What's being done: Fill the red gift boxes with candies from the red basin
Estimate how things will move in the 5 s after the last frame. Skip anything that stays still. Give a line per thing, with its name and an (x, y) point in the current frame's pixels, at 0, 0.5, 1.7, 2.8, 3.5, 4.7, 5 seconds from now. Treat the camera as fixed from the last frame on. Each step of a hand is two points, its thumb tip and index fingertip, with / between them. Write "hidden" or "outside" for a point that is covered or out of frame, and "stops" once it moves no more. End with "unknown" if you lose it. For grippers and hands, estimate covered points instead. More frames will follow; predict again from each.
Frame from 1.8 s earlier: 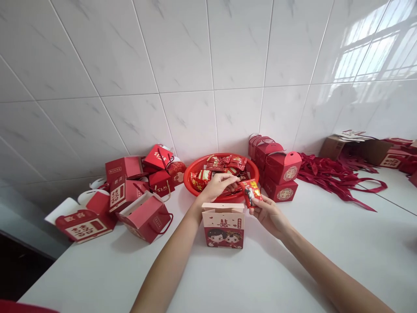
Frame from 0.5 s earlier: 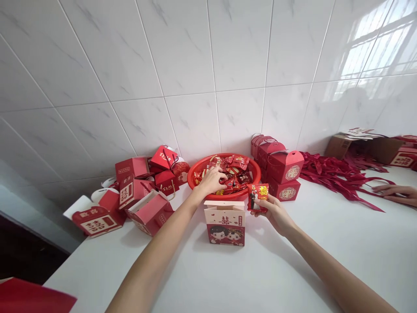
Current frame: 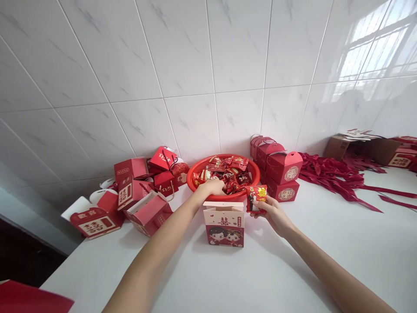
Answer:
bunch of red and yellow candy packets: (256, 197) (256, 198) (256, 198) (255, 200) (254, 199) (254, 162) (240, 165)
left hand: (224, 197)/(224, 197) (225, 196)/(224, 198) (229, 195)/(227, 199) (226, 167)/(228, 170) (228, 185)/(232, 180) (233, 180)/(225, 186) (226, 168)/(219, 175)
right hand: (253, 201)/(254, 201) (252, 202)/(254, 203) (252, 203)/(253, 203) (251, 204)/(252, 202) (250, 204)/(251, 202) (248, 163)/(248, 163) (235, 165)/(237, 165)

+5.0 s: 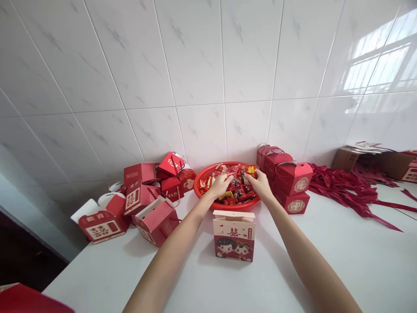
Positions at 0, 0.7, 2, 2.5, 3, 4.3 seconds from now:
left hand: (234, 176)/(227, 183) (227, 180)/(228, 174) (231, 181)/(233, 176) (236, 205)/(236, 208) unknown
right hand: (244, 174)/(245, 173) (244, 175)/(246, 173) (245, 180)/(248, 161) (245, 180)/(239, 178) stops

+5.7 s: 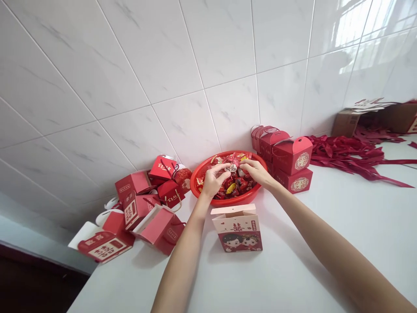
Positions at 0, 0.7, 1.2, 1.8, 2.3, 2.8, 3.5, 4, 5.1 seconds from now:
bunch of red and yellow candy packets: (244, 163) (245, 158) (236, 159) (241, 173) (239, 201) hidden hidden hidden hidden
left hand: (230, 174)/(232, 166) (217, 237)/(223, 231) (231, 213)/(233, 200) (237, 219)/(236, 195) (237, 223)/(238, 196) (239, 223)/(240, 198) (218, 200)/(225, 190) (229, 183)/(221, 187) (221, 172)/(220, 172)
right hand: (238, 166)/(239, 171) (236, 159)/(240, 161) (231, 175)/(235, 171) (241, 187)/(237, 191) (248, 202)/(222, 204) (239, 210)/(229, 210) (258, 188)/(247, 183) (259, 190)/(248, 183) (253, 194)/(245, 194)

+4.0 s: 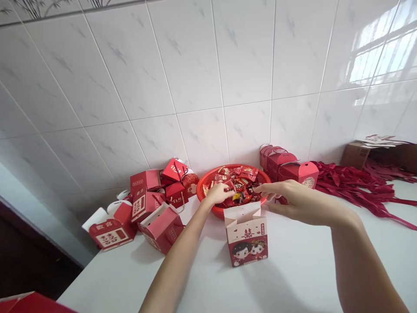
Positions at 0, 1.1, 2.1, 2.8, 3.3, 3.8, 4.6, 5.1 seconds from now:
red and cream gift box with cartoon couple: (247, 237) (247, 237) (244, 236) (245, 238) (256, 231) (264, 198) (297, 153) (313, 172)
left hand: (234, 194)/(226, 196) (230, 181)/(228, 181) (231, 220)/(235, 216) (233, 223)/(237, 229) (228, 196)/(228, 202) (228, 201)/(226, 213) stops
right hand: (263, 203)/(253, 195) (258, 206)/(249, 205) (260, 213)/(261, 208) unknown

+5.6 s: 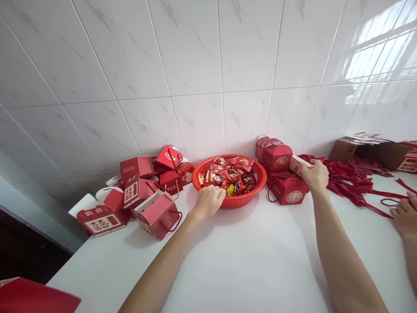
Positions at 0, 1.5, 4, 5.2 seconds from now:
left hand: (223, 190)/(221, 202) (171, 188)/(171, 192) unknown
right hand: (301, 162)/(304, 158) (251, 165)/(250, 166) (253, 163)/(252, 166) (237, 179)/(231, 165)

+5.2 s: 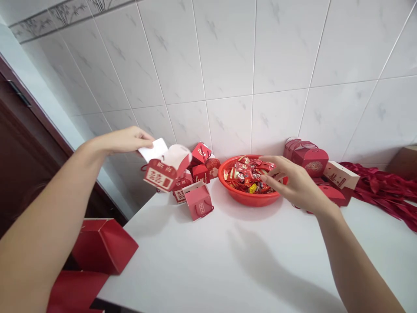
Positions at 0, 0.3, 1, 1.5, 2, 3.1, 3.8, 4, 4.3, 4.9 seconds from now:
red double-happiness gift box with rounded flaps and cord handle: hidden (246, 192) (275, 163) (260, 162) (263, 161) (263, 172) (268, 174) (269, 171) (261, 170) (265, 175)
right hand: (261, 175)/(256, 163) (256, 186)/(257, 148) (286, 150)/(280, 154) (272, 153)/(269, 157) (276, 150)/(273, 156) (278, 159)/(274, 162) (279, 159)/(278, 163) (284, 156)/(284, 161) (276, 162)/(270, 164) (282, 162)/(274, 166)

